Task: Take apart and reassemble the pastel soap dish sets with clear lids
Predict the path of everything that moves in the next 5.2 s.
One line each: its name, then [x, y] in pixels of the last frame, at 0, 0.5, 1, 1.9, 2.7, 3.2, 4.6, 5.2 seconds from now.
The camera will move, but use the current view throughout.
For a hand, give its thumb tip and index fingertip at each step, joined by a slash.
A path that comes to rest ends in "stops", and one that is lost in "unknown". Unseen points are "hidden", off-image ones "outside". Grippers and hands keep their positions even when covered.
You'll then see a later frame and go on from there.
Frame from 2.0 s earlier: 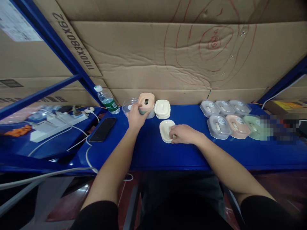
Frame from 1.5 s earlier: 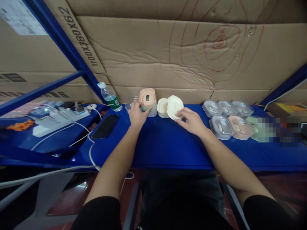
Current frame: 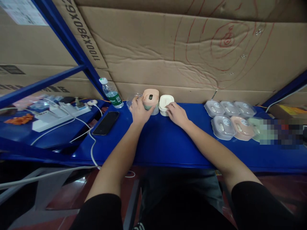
clear soap dish lid: [224, 125] [208, 122] [193, 119] [180, 119] [126, 94] [133, 100] stops
lavender soap dish base: [223, 129] [223, 129] [194, 123] [184, 129] stops
left hand: [154, 107]/[144, 97] [154, 105]/[145, 95] [166, 111]/[162, 102] [171, 116]/[171, 109] [130, 100]/[119, 98] [140, 105]/[125, 97] stops
right hand: [168, 111]/[165, 108] [202, 116]/[207, 106] [189, 129]/[188, 115] [190, 119]/[188, 113] [190, 119]/[189, 116] [189, 121]/[187, 119] [187, 123]/[186, 122] [184, 140]/[180, 122]

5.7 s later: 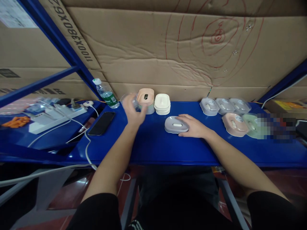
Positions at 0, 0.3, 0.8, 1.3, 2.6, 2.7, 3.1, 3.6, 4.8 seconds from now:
lavender soap dish base: [176, 125] [178, 122] [177, 124] [175, 123] [175, 104] [160, 91] [143, 94] [145, 93] [145, 93]
cream soap dish drain tray: hidden hidden hidden [172, 133] [172, 126] [172, 126] [171, 124] [172, 124] [160, 99]
left hand: [147, 106]/[136, 95] [176, 135]/[178, 115] [174, 134]/[175, 113] [173, 131]/[173, 114] [167, 117]/[164, 111] [158, 108]/[154, 105] [146, 102]/[141, 100] [150, 102]/[141, 92] [148, 104]/[139, 93]
right hand: [179, 136]/[175, 118] [178, 134]/[177, 112] [178, 136]/[177, 111] [177, 137]/[175, 112] [189, 104]/[188, 103] [187, 111]/[186, 105] [184, 127]/[178, 126] [182, 131]/[180, 129] [159, 108]/[164, 99]

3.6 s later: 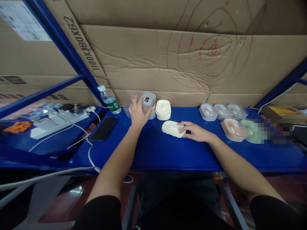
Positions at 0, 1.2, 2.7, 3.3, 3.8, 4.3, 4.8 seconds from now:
cream soap dish drain tray: [173, 129] [161, 105] stops
clear soap dish lid: [208, 111] [208, 111] [187, 122] [183, 113] [121, 98] [131, 105] [132, 105]
lavender soap dish base: [208, 114] [208, 114] [186, 127] [185, 126] stops
left hand: [151, 108]/[143, 99] [150, 110]/[141, 100] [174, 128]/[178, 123] [169, 124]/[168, 123] [128, 105]/[123, 105] [135, 110]/[127, 103] [135, 109]/[128, 105]
right hand: [183, 136]/[181, 134] [161, 114]/[165, 105] [197, 117]/[194, 115] [202, 117]/[194, 110] [188, 126]/[187, 118] [188, 137]/[185, 117] [186, 134]/[184, 116]

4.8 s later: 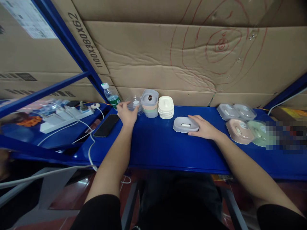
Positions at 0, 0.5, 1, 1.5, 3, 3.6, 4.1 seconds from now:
lavender soap dish base: [186, 125] [186, 125] [183, 126] [180, 120] [153, 104] [138, 102] [139, 100]
cream soap dish drain tray: hidden hidden hidden hidden [183, 104] [165, 100] [163, 100]
left hand: [137, 107]/[130, 103] [136, 106]/[127, 101] [181, 139]/[182, 119] [179, 135]/[177, 112] [161, 115]/[156, 101] [146, 112]/[139, 99] [146, 110]/[142, 100]
right hand: [188, 134]/[187, 116] [187, 133]/[187, 116] [183, 137]/[185, 115] [182, 132]/[185, 111] [182, 122]/[180, 122] [165, 109]/[165, 110] [165, 113]/[166, 105]

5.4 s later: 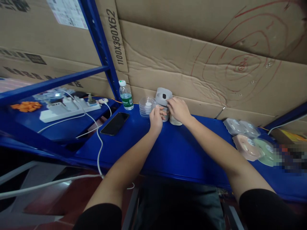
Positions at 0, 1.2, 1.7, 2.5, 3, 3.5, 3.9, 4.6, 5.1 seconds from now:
lavender soap dish base: [164, 96] [173, 100] stops
clear soap dish lid: [248, 145] hidden [191, 135] [198, 127] [196, 122] [146, 100] [149, 105] [146, 103] [146, 103]
pink soap dish base: [248, 149] [249, 147] [192, 138] [197, 142] [197, 142] [195, 142] [193, 141] [196, 136] [192, 129]
left hand: [157, 102]/[163, 109] [179, 122]/[177, 123] [189, 145]/[191, 127] [189, 133]/[191, 120] [184, 135]/[180, 126] [148, 105]/[139, 98] [148, 105]/[139, 97] [189, 150]/[192, 127] [188, 136]/[188, 125]
right hand: [168, 105]/[166, 103] [216, 140]/[220, 129] [190, 146]/[187, 130] [210, 128]/[209, 125] [219, 128]/[213, 122] [195, 139]/[192, 131] [193, 156]/[188, 133] [194, 149]/[197, 124] [192, 147]/[206, 119]

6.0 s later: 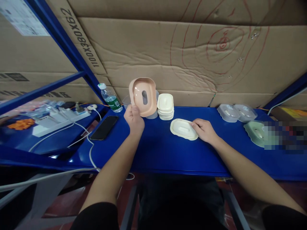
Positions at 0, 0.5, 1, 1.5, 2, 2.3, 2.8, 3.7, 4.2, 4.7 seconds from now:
lavender soap dish base: [151, 96] [151, 96] [151, 96] [148, 98] [145, 100] [144, 101] [148, 100] stops
pink soap dish base: [143, 97] [135, 97] [140, 98] [150, 95] [150, 91] stops
cream soap dish drain tray: [184, 129] [171, 94] [166, 101] stops
clear soap dish lid: [228, 111] [228, 111] [228, 111] [228, 111] [228, 111] [228, 111] [222, 109] [195, 122] [184, 121] [185, 124]
lavender soap dish base: [228, 114] [228, 114] [228, 114] [228, 114] [228, 114] [228, 114] [221, 112] [195, 127] [186, 134] [186, 134]
left hand: [134, 106]/[137, 114] [126, 104]/[131, 109] [131, 105]/[136, 109] [135, 102]/[146, 105] [153, 107]/[141, 97] [153, 107]/[140, 97] [153, 109]/[144, 99] [161, 116]/[158, 108] [174, 126]/[175, 118] [180, 139]/[181, 124]
right hand: [191, 123]/[192, 129] [177, 95]/[178, 98] [167, 105]/[169, 100] [155, 110]/[155, 110] [155, 101]/[152, 95] [157, 104]/[155, 94] [211, 111]/[215, 103] [199, 135]/[194, 123] [198, 121]/[191, 114] [197, 115]/[192, 114]

